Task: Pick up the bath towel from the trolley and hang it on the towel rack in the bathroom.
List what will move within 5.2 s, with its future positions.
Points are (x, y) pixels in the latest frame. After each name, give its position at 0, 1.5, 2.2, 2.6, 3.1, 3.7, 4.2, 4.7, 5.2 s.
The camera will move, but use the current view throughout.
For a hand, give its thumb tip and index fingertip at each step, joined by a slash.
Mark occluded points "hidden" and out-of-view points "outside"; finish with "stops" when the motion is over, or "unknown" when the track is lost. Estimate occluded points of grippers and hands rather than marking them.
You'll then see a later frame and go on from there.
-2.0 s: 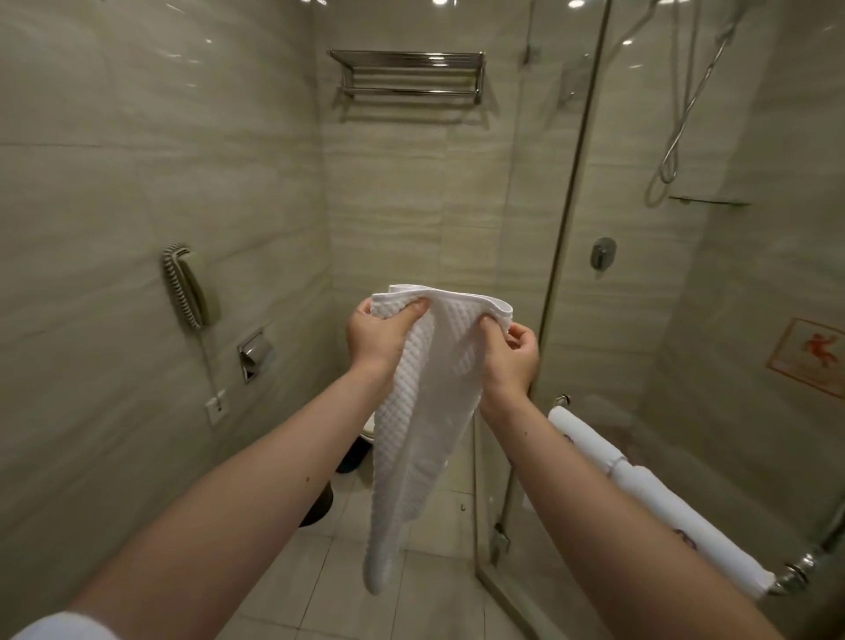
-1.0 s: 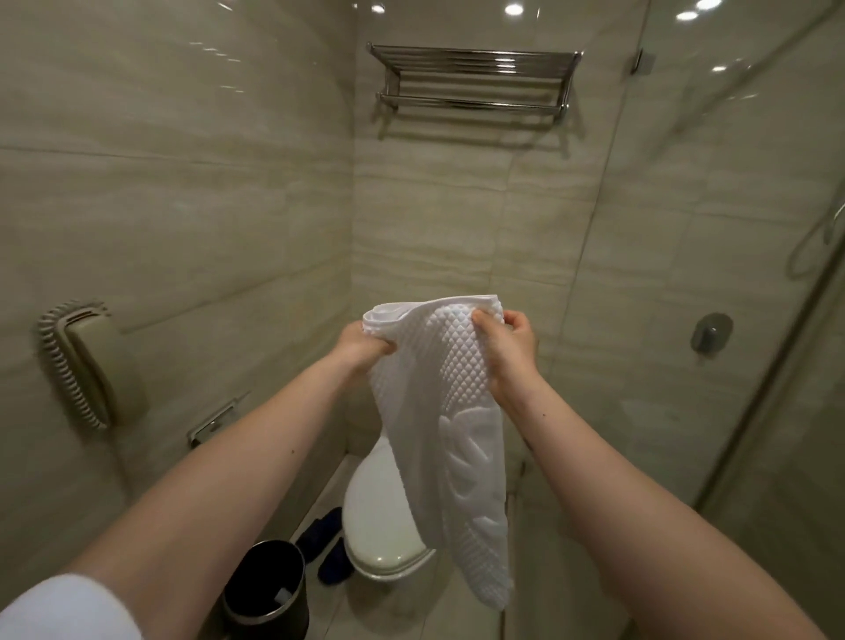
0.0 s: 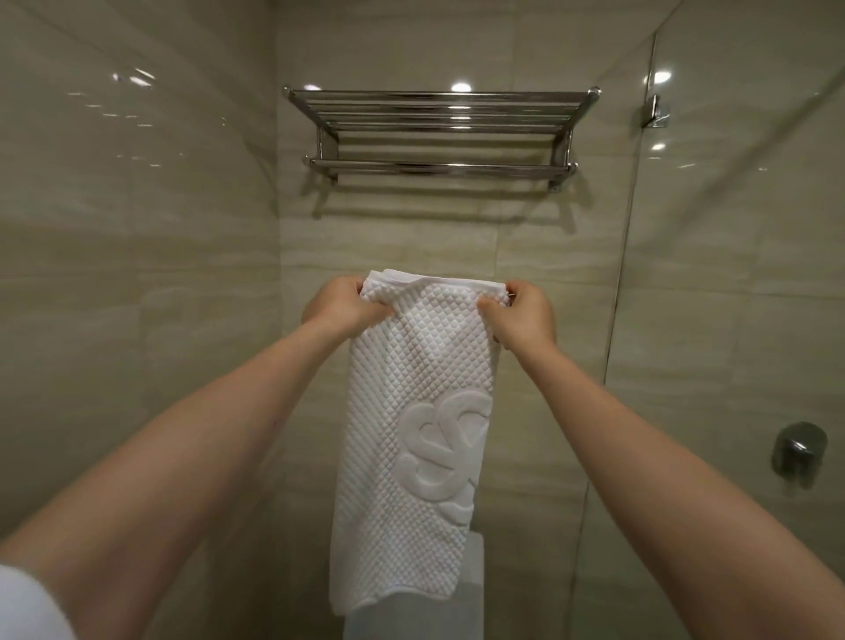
white embossed hand towel: (416, 438) (440, 228) (438, 242) (437, 238) (438, 240) (444, 246) (447, 242) (437, 248) (447, 247)
left hand: (388, 308)/(380, 309) (414, 131)/(418, 118) (421, 143)/(420, 159) (429, 139)/(421, 154) (424, 132)/(414, 155) (417, 154)/(399, 147) (421, 152)/(400, 169) (420, 158)/(400, 171) (417, 176)/(416, 193)
right hand: (487, 300)/(488, 305) (473, 140)/(474, 125) (465, 143)/(468, 161) (461, 147)/(463, 164) (456, 141)/(467, 162) (461, 141)/(468, 145) (472, 153)/(471, 147) (467, 185)/(468, 188) (474, 185)/(470, 184)

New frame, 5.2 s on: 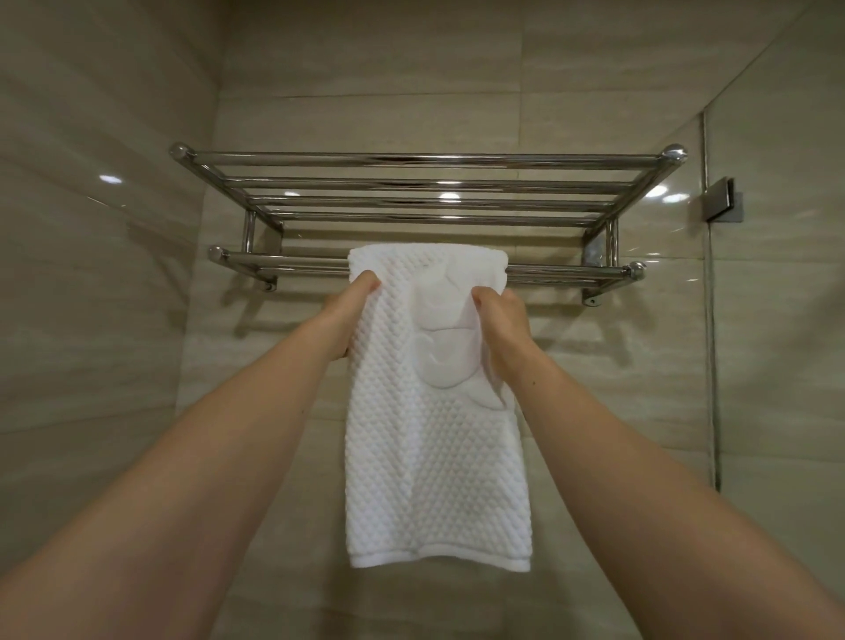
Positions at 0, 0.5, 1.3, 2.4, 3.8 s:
white embossed hand towel: (433, 406) (383, 357) (267, 359) (254, 372) (254, 372)
left hand: (384, 280)/(384, 306) (343, 228)/(340, 232) (237, 228)/(212, 224) (257, 263)/(257, 250) unknown
right hand: (478, 295)/(472, 294) (452, 249)/(442, 247) (346, 243)/(356, 242) (352, 287)/(346, 255) unknown

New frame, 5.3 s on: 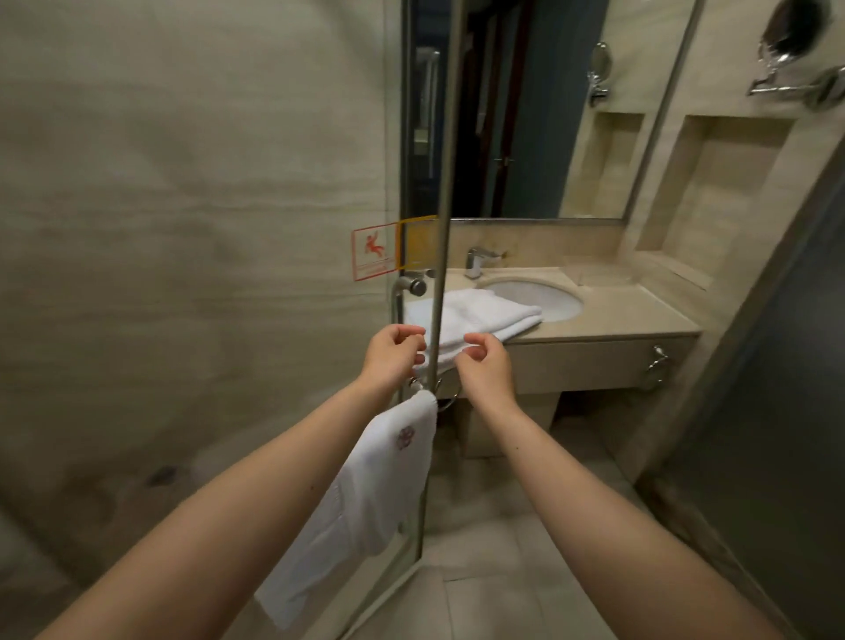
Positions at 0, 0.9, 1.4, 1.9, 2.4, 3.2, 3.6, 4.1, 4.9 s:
white embossed hand towel: (473, 313) (473, 313) (473, 313) (473, 313) (473, 313) (480, 304) (478, 294) (474, 287) (475, 252)
left hand: (414, 339)/(424, 333) (495, 287)/(494, 285) (469, 291)/(466, 291) (475, 284)/(471, 283) (467, 300)/(457, 295) (484, 296)/(472, 296) (465, 271)/(464, 279) (463, 263)/(461, 264) (441, 208)/(441, 228)
right hand: (461, 356)/(462, 337) (524, 286)/(521, 278) (497, 280)/(492, 276) (494, 287)/(490, 285) (485, 293)/(475, 289) (486, 293)/(478, 290) (491, 280)/(495, 280) (491, 285)/(489, 293) (465, 229)/(460, 230)

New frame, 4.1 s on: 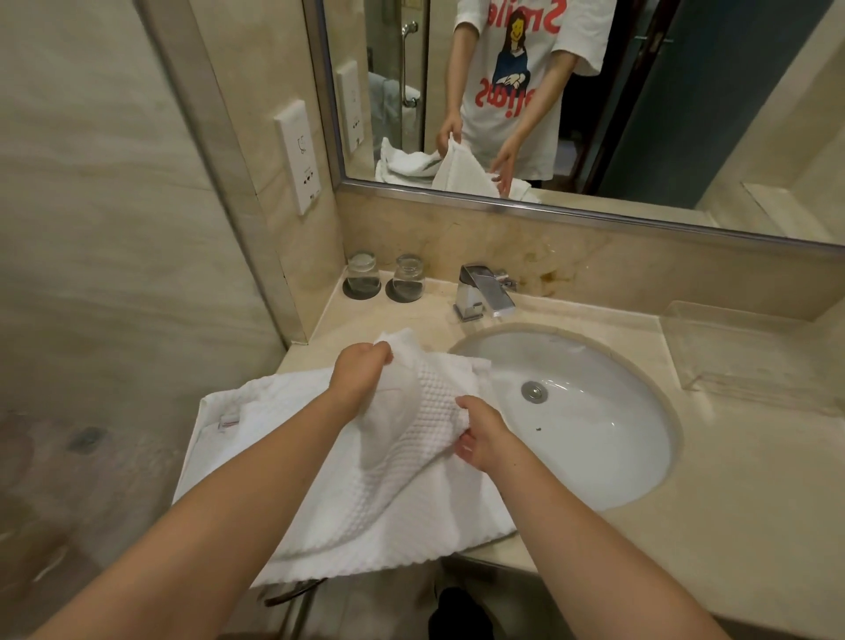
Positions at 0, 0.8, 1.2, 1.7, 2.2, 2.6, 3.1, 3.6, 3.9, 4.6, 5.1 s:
white embossed hand towel: (374, 442) (304, 441) outside outside hidden hidden hidden hidden hidden hidden hidden
left hand: (387, 355)/(373, 363) (220, 275)/(217, 342) outside unknown
right hand: (452, 406)/(451, 411) (347, 316)/(357, 300) (212, 429)/(212, 392) unknown

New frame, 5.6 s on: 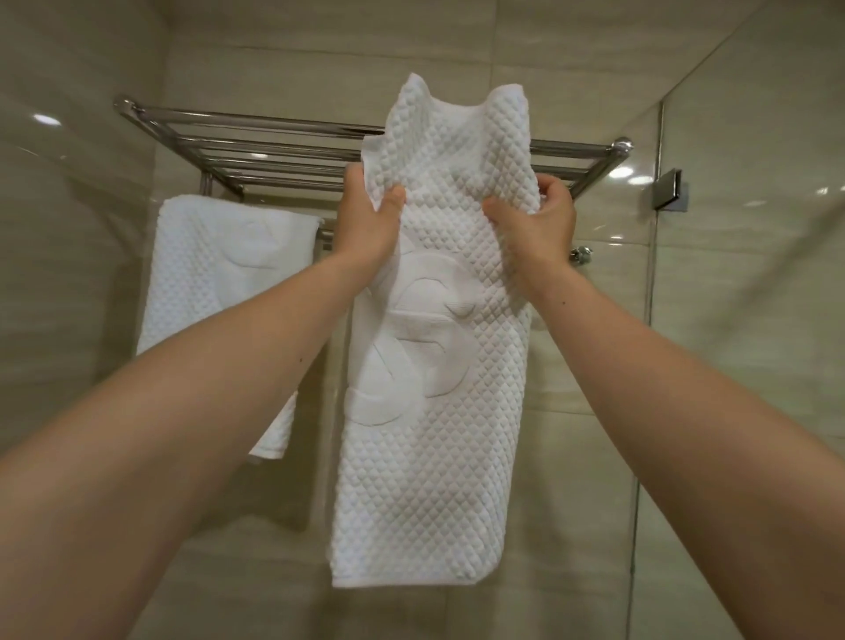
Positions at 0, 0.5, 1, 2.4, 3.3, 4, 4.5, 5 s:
white embossed hand towel: (436, 343) (429, 320) (434, 351) (443, 358) (434, 365) (426, 361) (433, 362) (433, 362)
left hand: (396, 184)/(379, 168) (399, 196)/(388, 186) (400, 204)/(369, 189) (396, 204)/(382, 218) (407, 223)/(400, 214) (429, 261)/(397, 214) (429, 262)/(405, 210) (419, 280)/(388, 231)
right hand: (488, 202)/(522, 183) (474, 213)/(497, 200) (477, 214)/(515, 191) (480, 218)/(485, 242) (472, 217)/(487, 231) (473, 236)/(481, 229) (478, 255)/(494, 211) (471, 281)/(493, 222)

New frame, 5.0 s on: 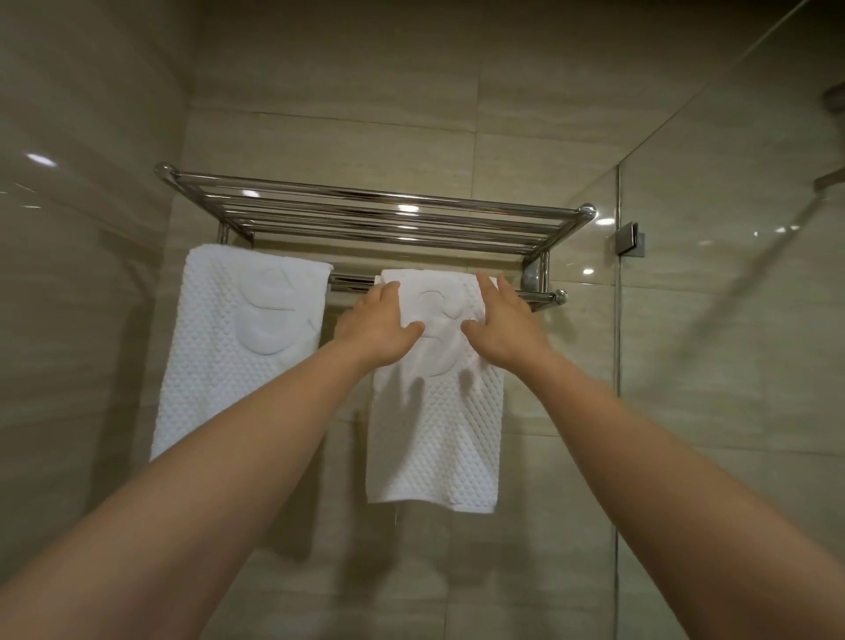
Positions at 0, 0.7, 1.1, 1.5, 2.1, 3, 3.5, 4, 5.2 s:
left hand: (423, 320)/(394, 278) (408, 472)/(410, 445) outside unknown
right hand: (467, 320)/(483, 270) (547, 529)/(558, 481) outside unknown

